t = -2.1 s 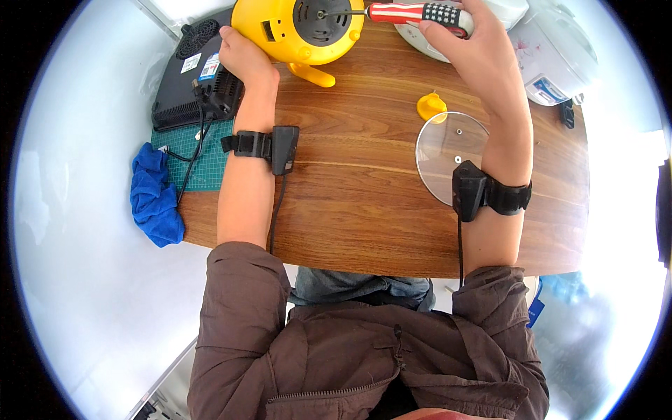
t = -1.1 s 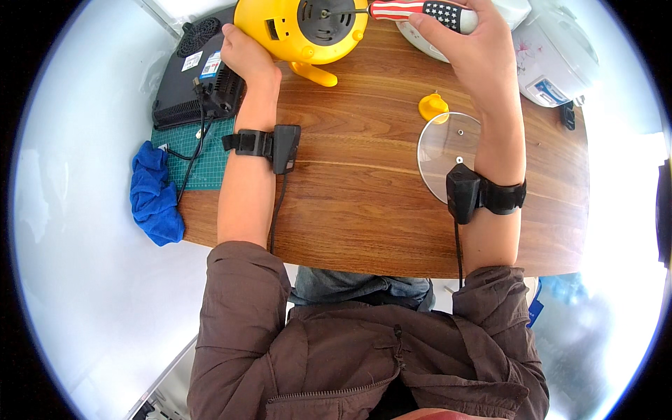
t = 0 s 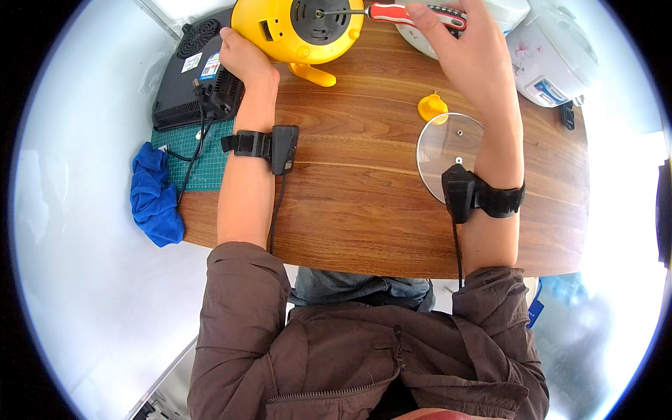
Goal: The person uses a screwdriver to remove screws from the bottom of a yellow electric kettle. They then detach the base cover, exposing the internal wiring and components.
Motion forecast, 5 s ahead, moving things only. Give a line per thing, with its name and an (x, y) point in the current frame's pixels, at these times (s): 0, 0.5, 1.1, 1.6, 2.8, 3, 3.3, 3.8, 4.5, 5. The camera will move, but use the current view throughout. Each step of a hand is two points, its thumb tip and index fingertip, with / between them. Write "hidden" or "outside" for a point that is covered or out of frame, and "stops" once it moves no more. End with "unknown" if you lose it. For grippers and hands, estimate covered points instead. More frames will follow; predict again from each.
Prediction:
yellow electric kettle body: (293, 28) (297, 29) (295, 30) (295, 30) (324, 27) (328, 26) (330, 26) (341, 29) stops
stars-and-stripes screwdriver: (404, 14) (408, 13) (408, 11) (406, 50) (355, 119) stops
small metal screw: (319, 14) (325, 15) (320, 15) (321, 15) (362, 35) (365, 36) hidden hidden hidden hidden
black round vented base cover: (320, 18) (327, 18) (323, 19) (323, 18) (357, 36) (359, 37) (362, 39) (370, 44) (375, 45) (378, 48)
left hand: (223, 31)/(246, 21) (225, 29)/(250, 22) (223, 30)/(249, 22) (224, 31)/(249, 24) (252, 11)/(279, 26) (253, 11)/(281, 25) (257, 11)/(286, 23) (272, 11)/(297, 26) (276, 8)/(300, 12) (288, 1)/(303, 4)
right hand: (421, 7)/outside (411, 17)/outside (422, 22)/outside (427, 58)/(419, 33) (372, 42)/(377, 41) (372, 41)/(376, 41) (373, 41)/(376, 44) (379, 49)/(383, 47) (381, 45)/(379, 50) (381, 49)/(379, 53)

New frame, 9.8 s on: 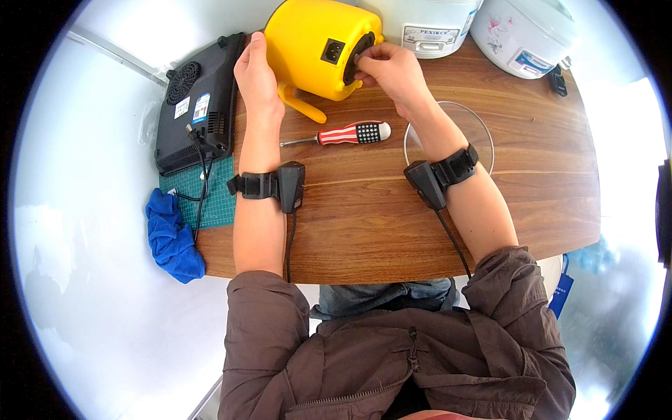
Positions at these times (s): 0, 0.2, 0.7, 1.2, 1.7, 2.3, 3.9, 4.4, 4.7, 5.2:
yellow electric kettle body: (320, 47) (320, 47) (321, 47) (321, 47) (319, 48) (320, 47) (346, 77) (351, 79) (354, 81) (347, 70)
small metal screw: (357, 58) (358, 58) (376, 56) (402, 87) stops
left hand: (257, 36)/(274, 32) (258, 36)/(275, 32) (258, 37)/(276, 33) (259, 36)/(276, 32) (255, 36)/(273, 32) (256, 36)/(273, 32) (341, 52)/(328, 52) (344, 63)/(346, 52) (340, 58)/(346, 47) (313, 37)/(320, 25)
right hand: (358, 58)/(357, 60) (357, 65)/(362, 57) (383, 58)/(384, 56) (413, 78)/(411, 76) (404, 62)/(403, 58) (390, 45)/(385, 32) (360, 95)/(377, 62) (362, 98)/(369, 59) (357, 91)/(370, 50) (352, 79)/(370, 23)

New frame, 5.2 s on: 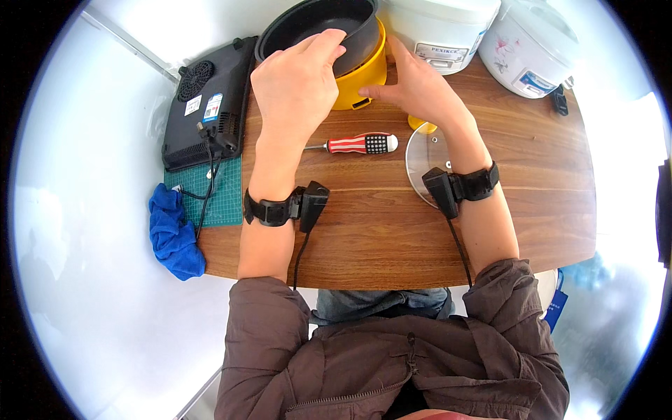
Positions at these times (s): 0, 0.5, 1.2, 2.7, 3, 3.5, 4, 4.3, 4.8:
yellow electric kettle body: (359, 82) (346, 88) (352, 56) (305, 58) (306, 56) (320, 53) (322, 52) stops
black round vented base cover: hidden hidden hidden hidden (321, 58) (325, 48) (326, 46) (328, 45) (331, 41)
black inner pot: (323, 27) (333, 36) (320, 21) (196, 40) hidden hidden hidden hidden hidden
left hand: (333, 47)/(340, 37) (314, 34)/(311, 25) (300, 27)/(305, 14) (187, 57)/(209, 48) (235, 53)/(249, 46) (254, 58)/(269, 49) (257, 58)/(272, 50) (258, 58)/(273, 49) (257, 55)/(273, 44)
right hand: (364, 90)/(385, 37) (364, 83)/(378, 29) (364, 62)/(381, 30) (417, 7)/outside (425, 9)/outside (398, 21)/(364, 28) (395, 21)/(368, 20) (397, 19)/(367, 22) (405, 16)/(370, 26)

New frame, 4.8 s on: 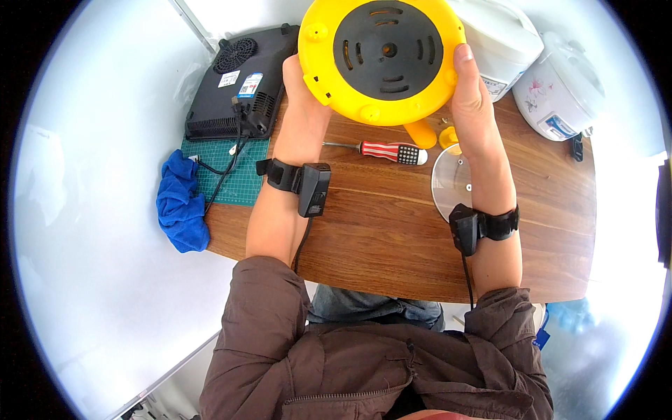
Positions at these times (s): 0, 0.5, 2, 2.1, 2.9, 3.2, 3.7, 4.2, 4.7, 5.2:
yellow electric kettle body: (381, 56) (404, 44) (389, 43) (389, 44) (392, 46) (395, 55) (398, 61) (390, 59) (403, 51) (440, 73)
black round vented base cover: (387, 49) (457, 27) (430, 47) (440, 52) (447, 65) (450, 73) (447, 78) (462, 78) (553, 78) (543, 76)
black inner pot: hidden (338, 68) hidden hidden hidden hidden hidden (414, 62) (407, 49) (447, 72)
left hand: (309, 45)/(328, 38) (315, 25)/(336, 16) (307, 17)/(331, 10) (306, 16)/(329, 10) (312, 13)/(336, 10) (317, 18)/(337, 15) (332, 23)/(346, 24) (316, 24)/(338, 19) (298, 25)/(337, 13) (339, 31)/(382, 25)
right hand: (466, 46)/(427, 45) (494, 47)/(447, 38) (456, 50)/(479, 18) (461, 54)/(473, 20) (472, 54)/(469, 36) (483, 62)/(474, 44) (481, 69)/(476, 54) (488, 63)/(487, 52) (555, 70)/(544, 56) (527, 70)/(507, 47)

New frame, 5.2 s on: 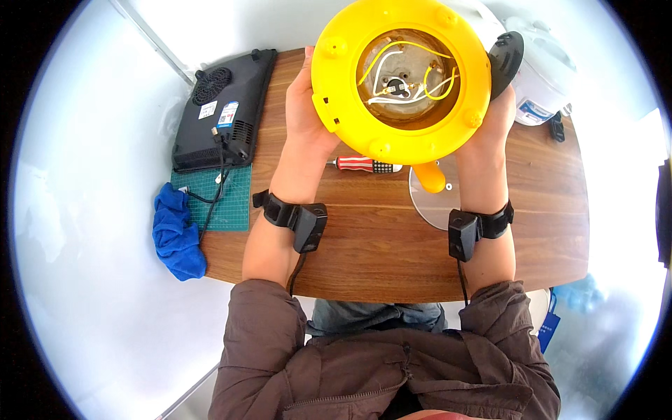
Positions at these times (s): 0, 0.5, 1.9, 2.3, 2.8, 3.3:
yellow electric kettle body: (399, 80) (392, 87) (394, 96) (391, 96) (385, 101) (358, 109)
black round vented base cover: (505, 63) (508, 64) (528, 76) (526, 77) (527, 83) (514, 110)
black inner pot: (405, 78) (394, 85) (399, 93) (397, 95) (387, 108) (353, 137)
left hand: (298, 55)/(335, 44) (317, 67)/(341, 55) (306, 65)/(332, 54) (303, 69)/(331, 58) (304, 78)/(334, 70) (300, 85)/(331, 78)
right hand: (489, 60)/(465, 41) (501, 64)/(476, 46) (521, 75)/(493, 51) (518, 76)/(492, 51) (534, 83)/(497, 45) (550, 116)/(496, 44)

